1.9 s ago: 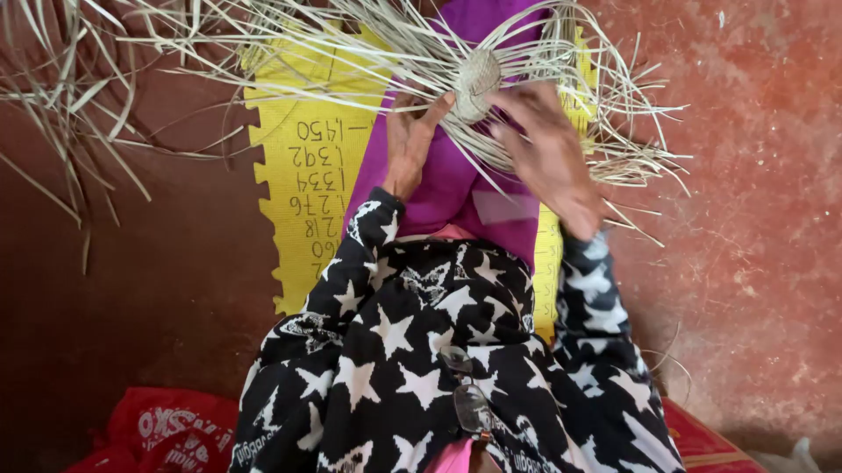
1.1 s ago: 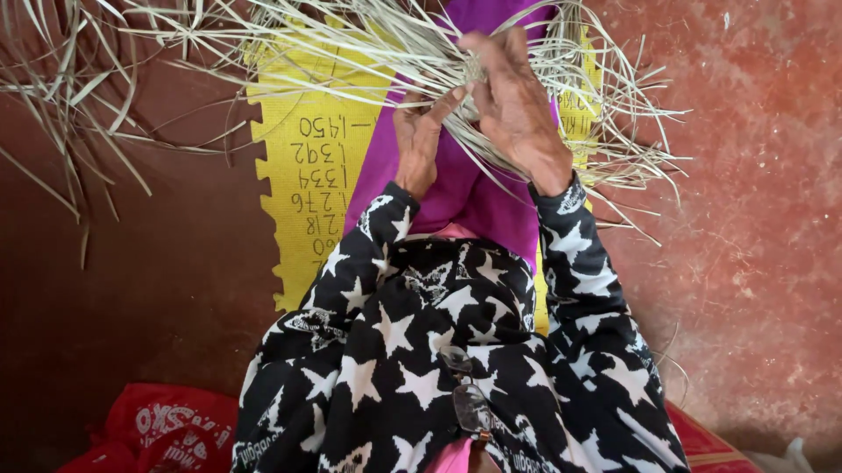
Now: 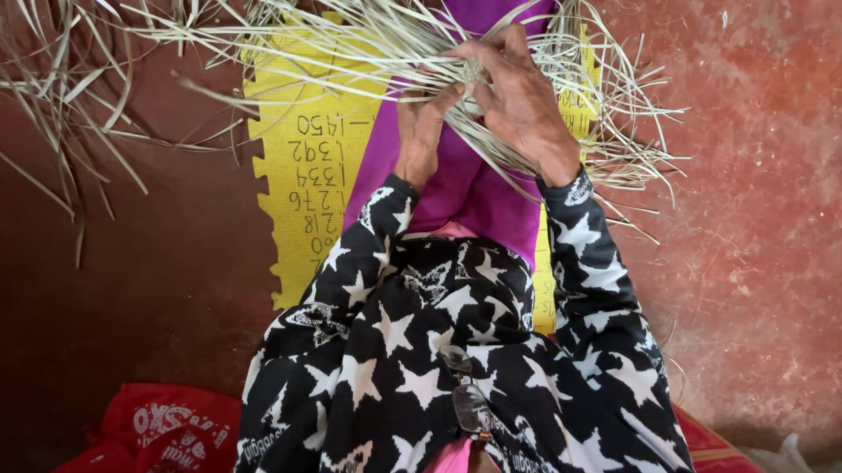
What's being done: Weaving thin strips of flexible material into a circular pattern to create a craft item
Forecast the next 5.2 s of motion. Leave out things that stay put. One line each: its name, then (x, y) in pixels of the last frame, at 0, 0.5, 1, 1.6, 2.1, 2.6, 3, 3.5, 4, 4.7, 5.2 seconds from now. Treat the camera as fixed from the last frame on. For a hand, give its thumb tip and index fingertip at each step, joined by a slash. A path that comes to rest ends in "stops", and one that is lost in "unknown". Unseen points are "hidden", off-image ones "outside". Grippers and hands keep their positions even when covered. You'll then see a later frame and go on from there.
woven straw piece with long loose strips: (474, 81) (478, 86) (475, 87) (483, 87) (486, 91) (482, 91) (485, 95) (480, 98) (476, 95) (488, 95) (488, 101)
left hand: (470, 85)/(454, 63) (469, 81)/(449, 48) (467, 81)/(463, 62) (465, 73)/(477, 76) (472, 77)/(474, 78) (470, 79)/(473, 94) (479, 81)/(458, 119) (459, 103)/(440, 74) (431, 38)/(425, 49) (472, 83)/(468, 85) (480, 105)/(462, 75)
right hand: (480, 84)/(453, 55) (458, 81)/(461, 67) (458, 79)/(461, 69) (549, 41)/(524, 49) (618, 36)/(634, 25) (657, 55)/(750, 57) (506, 128)/(501, 121) (495, 109)/(506, 97) (454, 142)/(463, 110) (497, 143)/(495, 128) (477, 136)/(474, 125)

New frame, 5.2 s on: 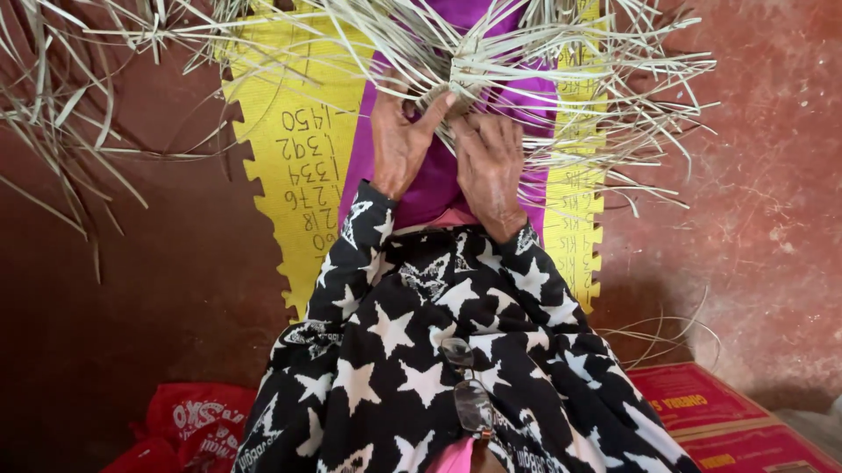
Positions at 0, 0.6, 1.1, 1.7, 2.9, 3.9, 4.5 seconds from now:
left hand: (452, 93)/(431, 59) (450, 93)/(444, 77) (454, 90)/(453, 77) (448, 88)/(450, 75) (462, 101)/(478, 89) (469, 88)/(469, 85) (430, 83)/(438, 69)
right hand: (456, 126)/(451, 114) (468, 119)/(476, 88) (465, 84)/(465, 91) (452, 102)/(448, 102) (510, 15)/(484, 25) (475, 44)/(479, 65) (460, 85)/(443, 66)

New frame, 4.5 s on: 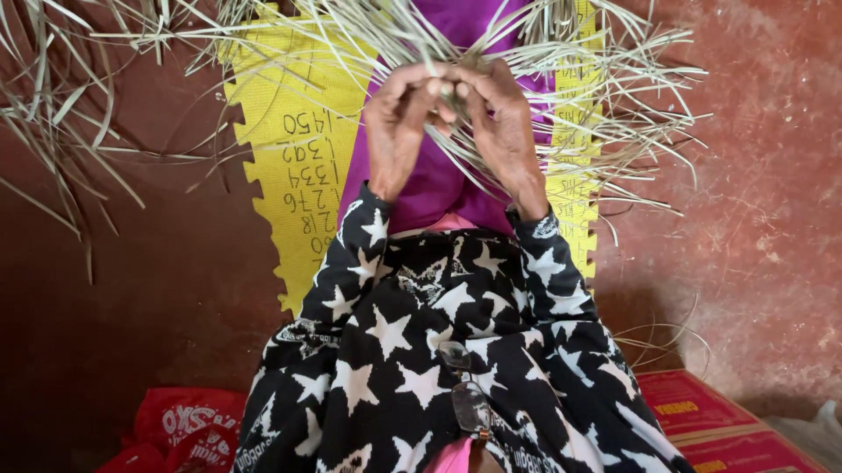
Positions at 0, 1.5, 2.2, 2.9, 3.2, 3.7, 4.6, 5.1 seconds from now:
woven straw piece with long loose strips: (463, 87) (444, 94) (443, 96) (439, 102) (443, 99) (457, 90) (451, 97) (453, 102)
left hand: (434, 85)/(442, 70) (392, 140)/(400, 140) (266, 189)/(269, 193) (404, 117)/(388, 125) (414, 122)/(409, 130) (440, 95)/(420, 129) (428, 106)/(431, 130) (425, 114)/(415, 117)
right hand: (463, 88)/(447, 69) (428, 108)/(423, 104) (433, 106)/(428, 113) (427, 161)/(456, 111) (441, 153)/(433, 123) (444, 146)/(462, 106) (449, 123)/(438, 96) (452, 122)/(441, 98)

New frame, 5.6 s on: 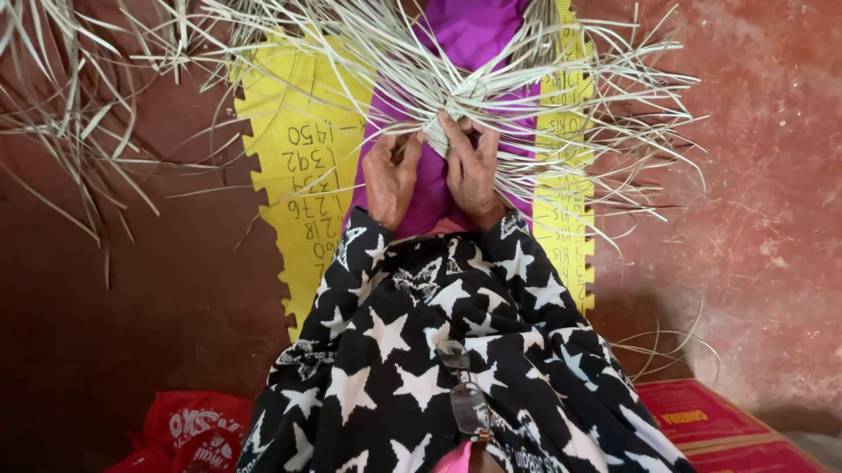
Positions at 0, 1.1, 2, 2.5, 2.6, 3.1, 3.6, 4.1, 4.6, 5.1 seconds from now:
right hand: (453, 138)/(440, 115) (401, 135)/(399, 127) (443, 146)/(437, 149) (454, 147)/(446, 153) (463, 143)/(457, 153) (438, 152)/(439, 145) (424, 133)/(421, 133) (428, 121)/(428, 113) (435, 121)/(427, 115) (422, 122)/(423, 118)

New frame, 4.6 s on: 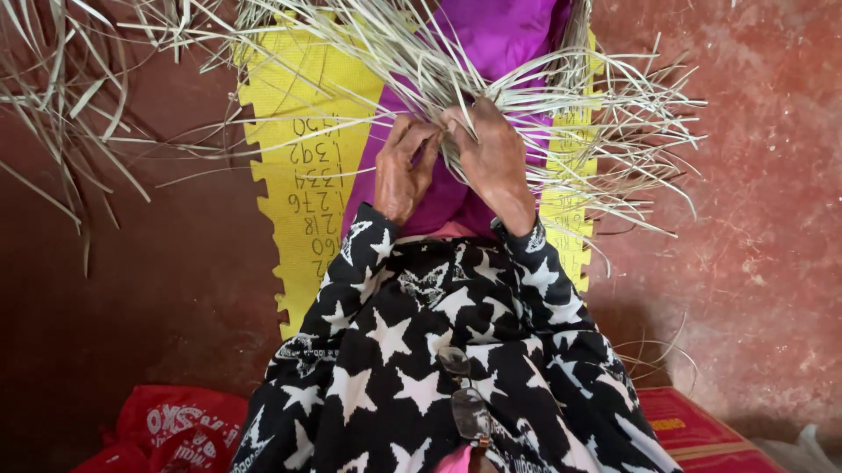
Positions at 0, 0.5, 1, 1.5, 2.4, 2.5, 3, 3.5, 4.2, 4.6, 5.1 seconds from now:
woven straw piece with long loose strips: (468, 124) (465, 123) (463, 120) (471, 125) (470, 122) (469, 122) (469, 124) (467, 127) (490, 83) (484, 103) (484, 103)
left hand: (439, 137)/(443, 134) (442, 140)/(442, 140) (439, 137)/(430, 142) (441, 134)/(437, 128) (437, 129)/(429, 124) (441, 123)/(434, 124) (441, 135)/(434, 132) (440, 139)/(443, 131) (458, 88)/(460, 88) (456, 114)/(461, 116) (449, 114)/(439, 128)
right hand: (454, 126)/(446, 119) (440, 125)/(441, 120) (430, 112)/(445, 126) (479, 143)/(470, 143) (497, 137)/(485, 142) (477, 143)/(480, 145) (468, 141)/(456, 139) (473, 152)/(478, 153) (482, 101)/(489, 97) (452, 126)/(457, 122) (506, 114)/(504, 103)

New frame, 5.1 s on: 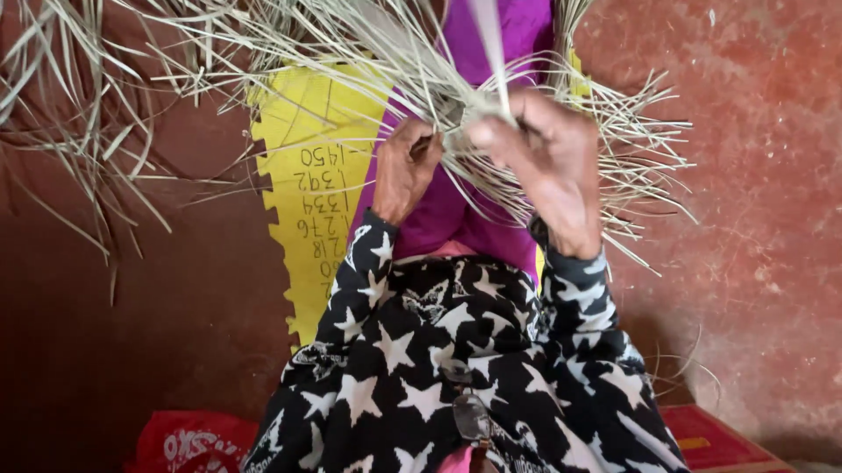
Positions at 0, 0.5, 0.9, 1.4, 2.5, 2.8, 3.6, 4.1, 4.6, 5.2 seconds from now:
left hand: (439, 138)/(430, 150) (437, 145)/(441, 147) (435, 142)/(433, 150) (442, 136)/(432, 150) (443, 143)/(443, 157) (440, 144)/(441, 156) (436, 142)/(439, 152) (442, 144)/(445, 149) (447, 143)/(452, 148) (439, 142)/(444, 145)
right hand: (479, 129)/(477, 120) (443, 112)/(432, 111) (466, 156)/(455, 157) (471, 157)/(461, 161) (452, 157)/(451, 156) (451, 158)/(451, 153) (466, 152)/(452, 141) (457, 152)/(466, 151) (447, 155)/(450, 157) (448, 134)/(448, 127)

